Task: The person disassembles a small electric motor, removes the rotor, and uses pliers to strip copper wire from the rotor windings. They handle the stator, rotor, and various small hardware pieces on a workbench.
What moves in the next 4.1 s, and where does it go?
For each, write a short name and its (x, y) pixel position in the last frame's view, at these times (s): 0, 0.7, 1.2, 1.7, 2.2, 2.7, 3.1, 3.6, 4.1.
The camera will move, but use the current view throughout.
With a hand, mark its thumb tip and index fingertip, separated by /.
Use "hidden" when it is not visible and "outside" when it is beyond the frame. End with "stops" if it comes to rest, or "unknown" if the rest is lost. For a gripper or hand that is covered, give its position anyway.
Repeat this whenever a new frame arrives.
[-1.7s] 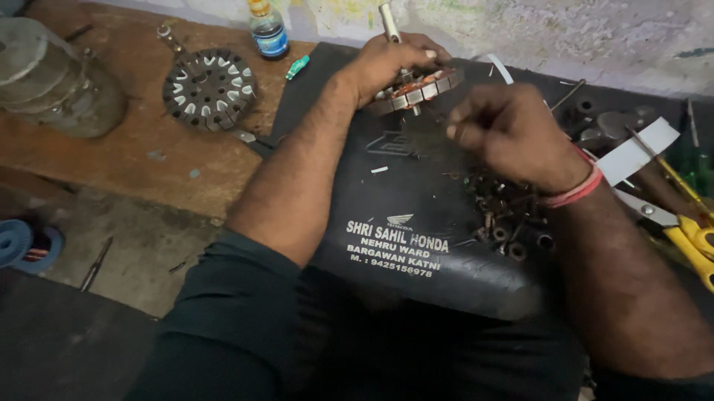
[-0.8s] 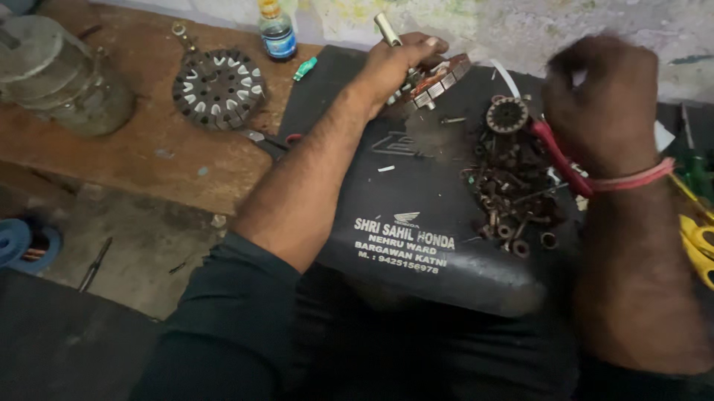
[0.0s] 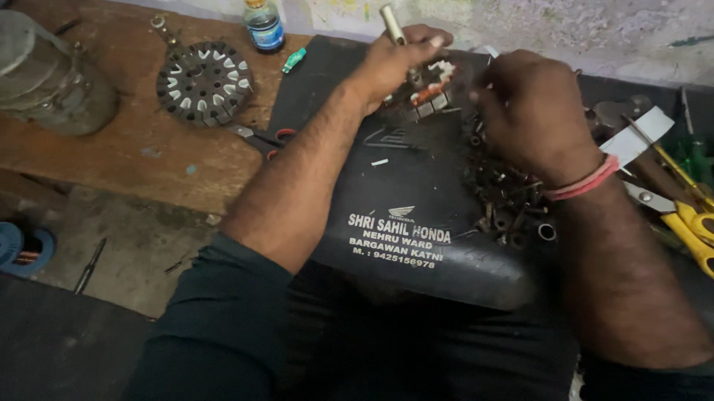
motor rotor with copper windings and shaft: (424, 90) (425, 81) (422, 81) (417, 97) (424, 75) (419, 91) (421, 97) (420, 77) (423, 88)
left hand: (435, 43)/(447, 39) (432, 42)/(446, 36) (430, 40)/(445, 32) (438, 57)/(452, 45) (425, 30)/(442, 30) (434, 43)/(448, 39) (438, 51)/(452, 42) (421, 30)/(439, 29) (430, 39)/(445, 36)
right hand: (477, 92)/(484, 82) (567, 65)/(568, 66) (469, 110)/(474, 78) (481, 75)/(488, 79) (508, 88)/(517, 58) (463, 95)/(473, 96) (509, 71)/(520, 74) (522, 100)/(537, 90) (445, 120)/(457, 99)

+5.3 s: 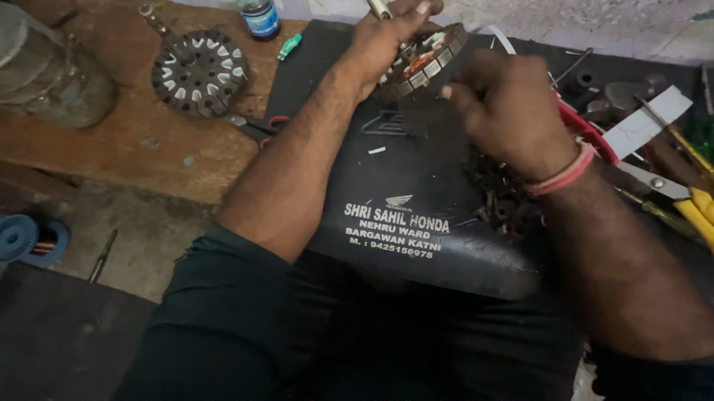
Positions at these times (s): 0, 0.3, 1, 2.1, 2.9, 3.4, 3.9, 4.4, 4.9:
motor rotor with copper windings and shaft: (422, 59) (416, 87) (423, 62) (420, 60) (408, 51) (417, 59) (418, 75) (410, 50) (399, 78)
left hand: (425, 11)/(440, 8) (436, 29)/(448, 20) (423, 10)/(438, 10) (420, 7)/(437, 7) (406, 0)/(424, 2) (421, 6)/(437, 7) (429, 21)/(441, 14) (410, 8)/(427, 7) (415, 34)/(432, 15)
right hand: (454, 93)/(463, 80) (480, 54)/(495, 54) (453, 89)/(464, 66) (449, 91)/(458, 71) (487, 82)/(493, 67) (446, 90)/(452, 79) (521, 39)/(527, 47) (572, 32)/outside (444, 88)/(447, 50)

